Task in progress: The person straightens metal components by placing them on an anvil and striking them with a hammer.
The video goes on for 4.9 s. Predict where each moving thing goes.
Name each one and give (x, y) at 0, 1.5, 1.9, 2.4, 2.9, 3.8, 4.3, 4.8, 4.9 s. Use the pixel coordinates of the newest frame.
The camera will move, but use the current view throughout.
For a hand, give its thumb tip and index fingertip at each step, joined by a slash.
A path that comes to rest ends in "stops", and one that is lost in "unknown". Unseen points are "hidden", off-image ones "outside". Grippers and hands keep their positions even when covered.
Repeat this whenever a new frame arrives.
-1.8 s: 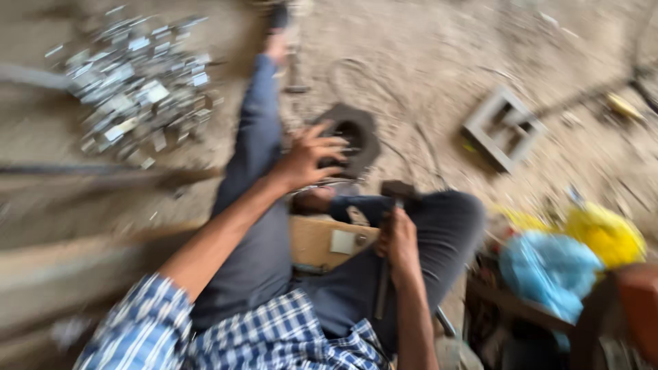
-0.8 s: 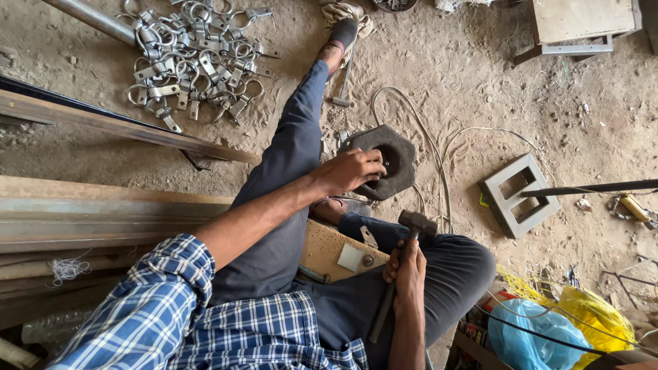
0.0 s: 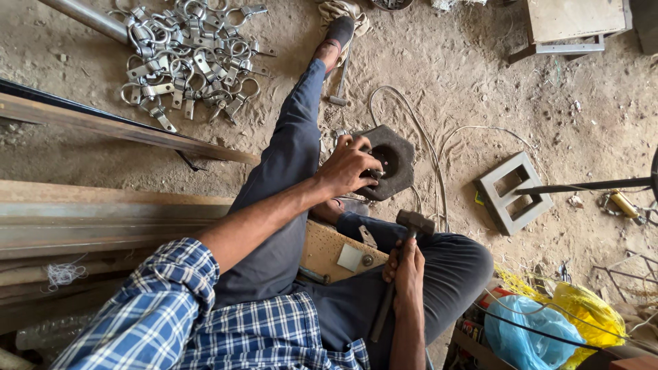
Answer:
short-handled hammer: (403, 257) (399, 182) (405, 181) (418, 183) (432, 186) (455, 156) (457, 161) (441, 164) (502, 158)
left hand: (376, 187)/(379, 171) (372, 189)/(371, 172) (364, 199)/(374, 174) (364, 197)/(373, 174) (363, 195)/(371, 174) (362, 191)/(370, 167) stops
right hand: (413, 238)/(395, 245) (390, 190)/(402, 185) (395, 188)/(407, 187) (407, 190)/(414, 188) (421, 191)/(417, 195) (441, 176)/(442, 172) (445, 179)/(446, 178) (431, 186)/(441, 176) (469, 190)/(485, 177)

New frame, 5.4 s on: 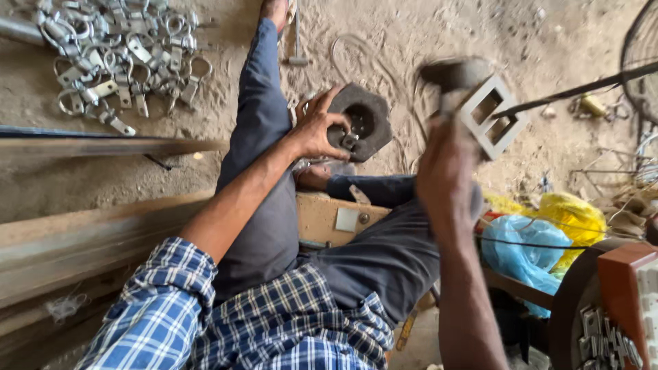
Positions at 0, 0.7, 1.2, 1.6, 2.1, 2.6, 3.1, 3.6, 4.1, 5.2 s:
short-handled hammer: (448, 108) (433, 197) (435, 209) (436, 209) (435, 206) (434, 206) (433, 204) (433, 206) (432, 204) (404, 196)
small metal bracket: (349, 140) (346, 132) (327, 113) (354, 131) (353, 146) (356, 141) (356, 141) hidden hidden hidden
round-headed steel punch: (314, 245) (314, 245) (314, 245) (314, 245) (314, 245) (329, 243) (350, 188) (358, 124) (361, 132) (364, 134)
left hand: (343, 161)/(346, 135) (354, 138)/(350, 130) (320, 103)/(342, 97) (355, 143)/(355, 121) (359, 169)/(363, 149) (325, 233)/(325, 229) (354, 197)/(354, 187) (368, 141)/(364, 124) stops
right hand: (435, 130)/(442, 125) (432, 184)/(428, 191) (441, 193)/(424, 201) (441, 192)/(424, 199) (440, 189)/(422, 198) (438, 187)/(421, 196) (438, 187)/(420, 196) (438, 188)/(421, 197) (435, 186)/(419, 197) (396, 197)/(397, 208)

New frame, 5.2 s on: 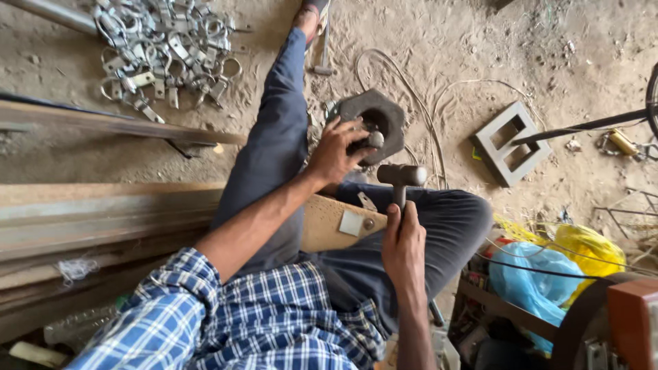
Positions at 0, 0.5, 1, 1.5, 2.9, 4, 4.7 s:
short-handled hammer: (400, 206) (413, 177) (555, 187) (409, 183) (411, 182) (406, 168) (395, 183)
left hand: (373, 154)/(367, 135) (370, 161)/(373, 140) (371, 157)/(368, 141) (369, 156)/(368, 139) (362, 149)/(365, 124) (341, 121)/(339, 112) (340, 121)/(334, 108)
right hand: (392, 205)/(392, 217) (407, 190)/(411, 182) (505, 200)/(480, 196) (409, 185)/(410, 192) (404, 169)/(397, 178) (392, 164)/(399, 154) (381, 181)/(391, 168)

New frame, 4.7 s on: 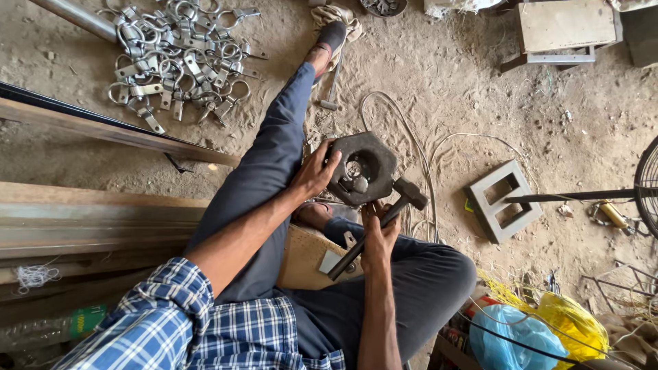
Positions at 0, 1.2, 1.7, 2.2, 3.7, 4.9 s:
short-handled hammer: (386, 219) (396, 207) (397, 199) (393, 203) (392, 204) (377, 221)
left hand: (339, 152)/(335, 138) (338, 163)/(325, 138) (338, 170)/(323, 141) (337, 165)/(324, 137) (340, 170)/(346, 146) (363, 196)/(369, 180)
right hand: (372, 215)/(384, 204) (382, 202)/(387, 197) (384, 199)/(389, 191) (381, 203)/(388, 196) (383, 199)/(389, 197) (367, 221)/(375, 222)

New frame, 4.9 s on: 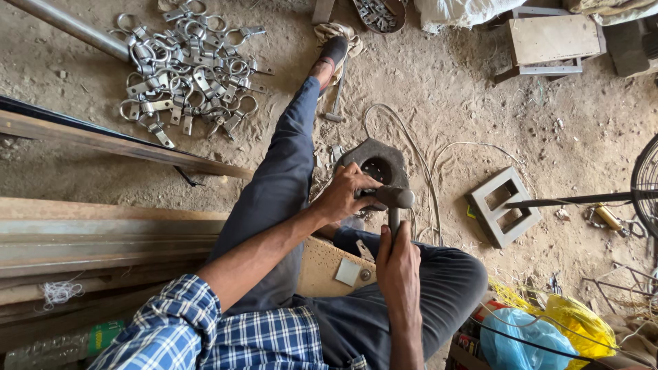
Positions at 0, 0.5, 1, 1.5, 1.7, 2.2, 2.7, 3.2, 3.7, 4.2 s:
short-handled hammer: (395, 226) (433, 225) (403, 224) (449, 226) (533, 267) (391, 239) (476, 238) (397, 234) (545, 272) (407, 241)
round-headed steel punch: (367, 193) (380, 190) (371, 191) (379, 191) (378, 192) (377, 188) stops
right hand: (386, 227)/(393, 227) (433, 224)/(418, 230) (394, 232)/(400, 230) (440, 234)/(435, 229) (462, 248)/(468, 235) (389, 232)/(389, 236) (427, 230)/(416, 238) (390, 231)/(393, 236) (472, 241)/(468, 238) (404, 240)/(404, 247)

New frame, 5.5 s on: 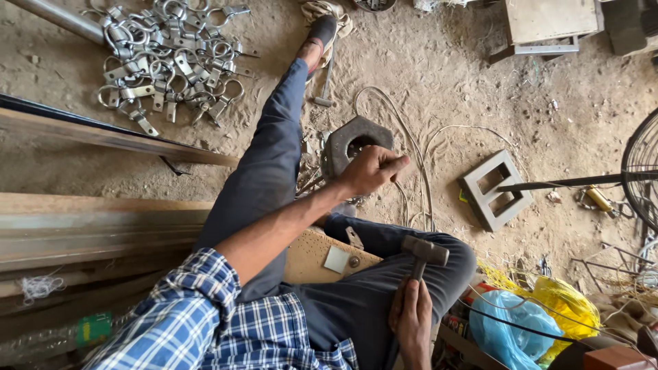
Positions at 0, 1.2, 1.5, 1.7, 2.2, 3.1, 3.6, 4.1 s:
short-handled hammer: (416, 277) (409, 285) (422, 257) (391, 215) (368, 220) (421, 272) (417, 269) (416, 267)
round-headed steel punch: hidden (375, 175) (375, 175) (375, 175) (363, 172) (344, 168) (328, 274) (305, 268)
left hand: (404, 163)/(386, 181) (376, 148)/(385, 148) (330, 139)/(346, 133) (345, 147)/(367, 139) (351, 149)/(370, 143) (343, 136)/(348, 148) (335, 288)/(335, 273) (363, 231)/(357, 221)
right hand: (414, 280)/(398, 289) (414, 274)/(398, 284) (439, 242)/(419, 246) (407, 204)/(389, 208) (378, 206)/(362, 216) (433, 260)/(416, 260) (430, 256)/(414, 257) (427, 254)/(412, 256)

